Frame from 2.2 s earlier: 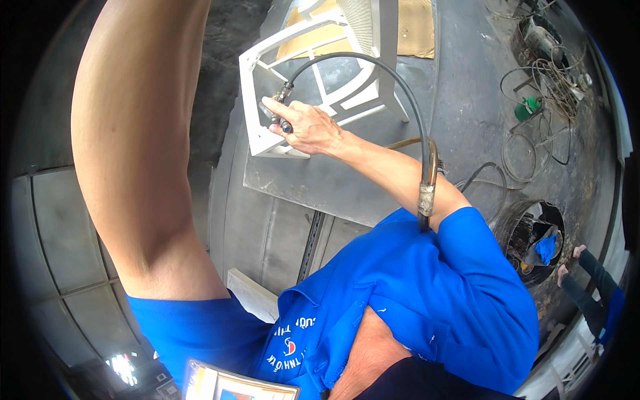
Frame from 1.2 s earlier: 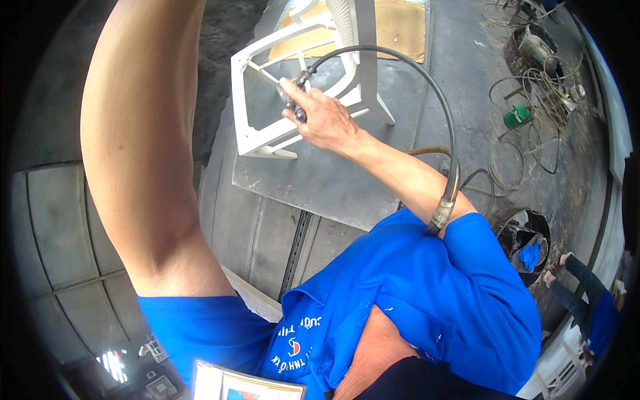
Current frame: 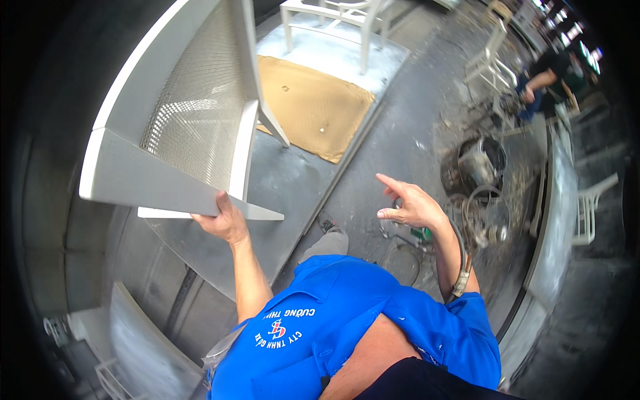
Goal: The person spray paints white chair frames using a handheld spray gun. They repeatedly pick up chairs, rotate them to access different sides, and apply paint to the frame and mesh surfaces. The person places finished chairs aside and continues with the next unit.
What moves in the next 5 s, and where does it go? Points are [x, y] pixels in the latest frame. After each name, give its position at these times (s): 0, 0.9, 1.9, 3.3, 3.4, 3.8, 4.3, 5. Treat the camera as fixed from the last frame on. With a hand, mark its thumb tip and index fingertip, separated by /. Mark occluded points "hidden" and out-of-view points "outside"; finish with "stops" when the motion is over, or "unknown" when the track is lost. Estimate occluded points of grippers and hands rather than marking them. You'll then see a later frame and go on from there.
white chair with mesh back: [200, 130] [211, 114] [300, 92] [300, 84] [298, 83] [297, 94] [303, 83] [303, 83]
metal spray gun: [398, 208] [344, 113] hidden [380, 43] [384, 39] [420, 42] [418, 45] [388, 85]
pair of spray gun hoses: [463, 275] [387, 128] [463, 44] [425, 27] [432, 24] [461, 30] [467, 28] [439, 31]
left hand: [220, 191]/[202, 196] [156, 40]/[131, 78] [154, 37]/[154, 56] [289, 86]/[276, 97] [276, 86]/[269, 95] [245, 91]/[253, 94] [465, 76]/[458, 58] [470, 60]/[462, 48]
right hand: [380, 213]/[383, 171] [304, 147]/[294, 132] [388, 37]/[376, 35] [349, 20]/[340, 24] [358, 13]/[348, 17] [392, 14]/[385, 13] [391, 14]/[379, 7] [407, 99]/[379, 90]

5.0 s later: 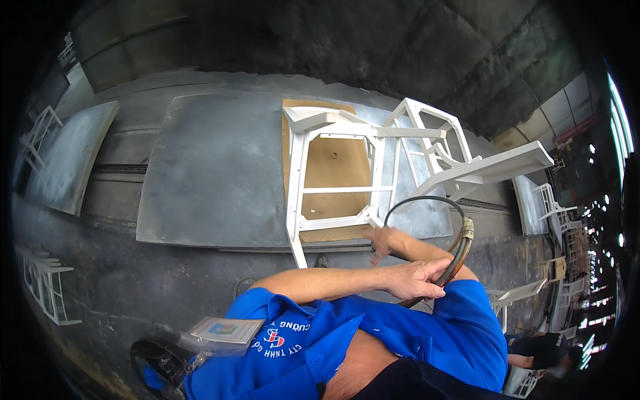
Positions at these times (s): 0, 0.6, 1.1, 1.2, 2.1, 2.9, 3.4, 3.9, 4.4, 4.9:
metal spray gun: [378, 238] [393, 249] [491, 144] [540, 121] [476, 12] [343, 94] [350, 101] [332, 101] [347, 103] [338, 97]
pair of spray gun hoses: [462, 245] [468, 280] [480, 310] [479, 303] [479, 169] [408, 166] [394, 163] [392, 166] [396, 174] [402, 178]
left hand: [440, 298]/[451, 280] [429, 318]/[448, 304] [383, 329]/[388, 325] [373, 312]/[375, 306] [384, 232]/[382, 218] [356, 217]/[350, 212] [349, 210]/[342, 204] [351, 217]/[346, 211] [349, 222]/[342, 217] [351, 233]/[346, 226]
right hand: [375, 264]/[369, 234] [391, 259]/[394, 245] [498, 148]/[500, 123] [550, 131]/[546, 104] [477, 3]/[479, 1] [337, 95]/[341, 87] [341, 100]/[347, 95] [326, 99]/[329, 96] [340, 102]/[346, 96] [332, 96]/[336, 91]

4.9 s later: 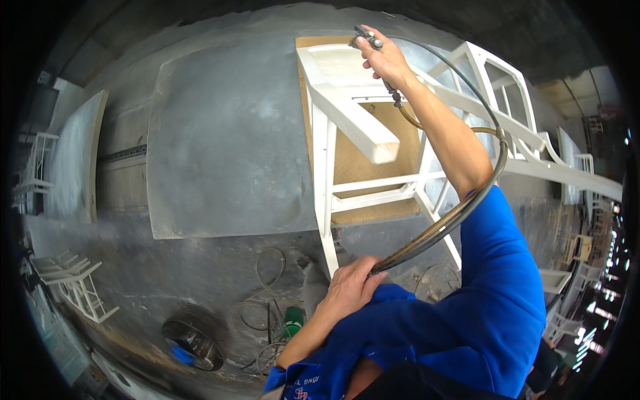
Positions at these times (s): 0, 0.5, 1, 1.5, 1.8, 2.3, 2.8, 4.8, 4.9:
metal spray gun: [367, 40] [461, 163] [467, 174] [481, 182] [463, 195] [486, 194] [473, 200] [494, 214] [488, 220]
pair of spray gun hoses: [468, 206] [471, 345] [453, 351] [473, 340] [473, 334] [475, 336] [485, 324] [512, 295] [509, 297]
left hand: [383, 274]/[378, 262] [369, 330]/[374, 323] [364, 346]/[367, 339] [382, 332]/[386, 324] [388, 330]/[391, 323] [394, 328]/[397, 322] [411, 323]/[414, 317] [476, 312]/[480, 302] [475, 313]/[481, 303]
right hand: [356, 40]/[361, 29] [453, 167]/[456, 135] [458, 179]/[468, 153] [474, 184]/[485, 156] [455, 207]/[458, 172] [480, 200]/[488, 174] [469, 207]/[477, 177] [495, 217]/[490, 201] [489, 224]/[485, 209]

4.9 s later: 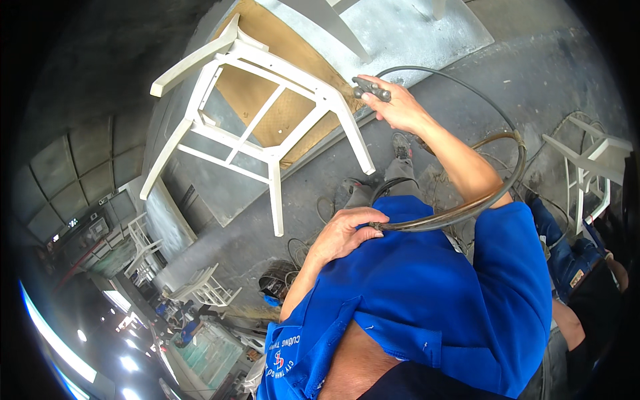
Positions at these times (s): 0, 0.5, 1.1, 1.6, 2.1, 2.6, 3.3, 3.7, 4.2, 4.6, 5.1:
metal spray gun: [370, 90] [351, 75] [322, 48] [369, 91] [324, 53] [357, 76] [346, 140] [345, 204] [270, 243] [232, 227] [204, 219]
pair of spray gun hoses: [482, 203] [474, 201] [462, 201] [475, 214] [459, 215] [465, 220] [444, 296] [405, 326] [299, 355] [278, 345] [271, 340]
left hand: [379, 234]/[385, 218] [374, 235]/[377, 218] [369, 236]/[372, 220] [364, 238]/[370, 223] [361, 240]/[364, 224] [360, 243]/[363, 228] [357, 242]/[366, 232] [330, 251]/[337, 243] [281, 272]/[285, 269] [273, 274]/[274, 270] [267, 275]/[269, 272]
right hand: [363, 96]/[359, 79] [342, 83]/[339, 64] [312, 57]/[310, 37] [358, 98]/[357, 80] [312, 65]/[310, 40] [346, 86]/[346, 65] [343, 174]/[335, 113] [338, 213]/[336, 177] [272, 246]/[259, 224] [236, 228]/[219, 210] [207, 225]/[195, 202]

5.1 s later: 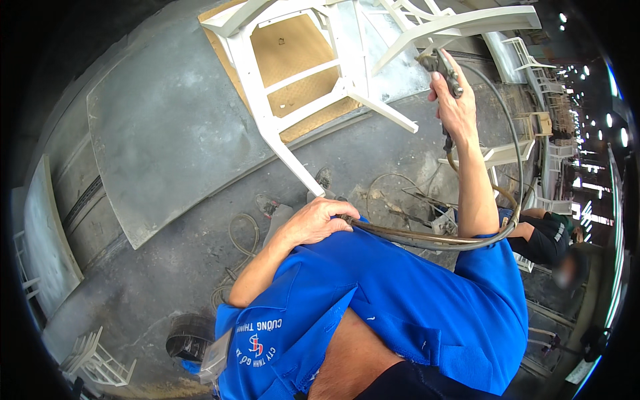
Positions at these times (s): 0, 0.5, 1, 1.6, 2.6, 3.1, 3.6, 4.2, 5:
metal spray gun: [440, 70] [417, 97] [417, 98] [410, 123] [397, 114] [366, 145] [390, 139] [384, 152] [387, 159]
pair of spray gun hoses: [465, 243] [464, 250] [470, 235] [462, 229] [455, 220] [428, 227] [437, 231] [432, 239] [440, 273]
left hand: [348, 228]/[357, 218] [351, 237]/[359, 226] [366, 233]/[371, 221] [373, 223]/[377, 213] [379, 221]/[380, 209] [382, 226]/[381, 213] [382, 225]/[383, 213] [377, 230]/[377, 218] [338, 251]/[345, 242]
right hand: [433, 76]/[440, 55] [409, 103]/[410, 80] [411, 106]/[405, 79] [404, 130]/[404, 104] [389, 118]/[389, 98] [363, 149]/[364, 133] [385, 141]/[388, 126] [378, 155]/[381, 140] [380, 174]/[378, 141]

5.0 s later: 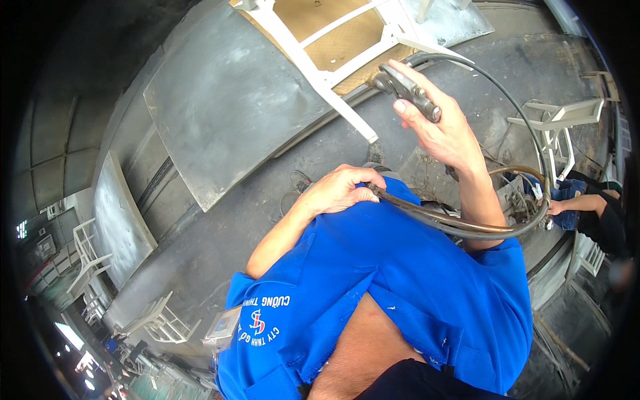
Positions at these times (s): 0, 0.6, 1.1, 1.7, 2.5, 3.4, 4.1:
metal spray gun: [405, 90] [348, 98] [282, 135] [233, 144] [299, 104] [246, 75] [297, 109]
pair of spray gun hoses: [485, 232] [386, 289] [361, 302] [230, 302] [274, 234] [266, 229] [301, 244]
left hand: [375, 199]/[383, 189] [305, 233]/[312, 223] [289, 229]/[296, 219] [215, 220]/[222, 214] [204, 198]/[210, 189] [215, 201]/[221, 189] [227, 203]/[232, 192]
right hand: [397, 106]/[393, 73] [332, 114]/[344, 78] [279, 144]/[268, 108] [232, 150]/[229, 119] [290, 106]/[303, 88] [239, 82]/[244, 55] [288, 113]/[299, 90]

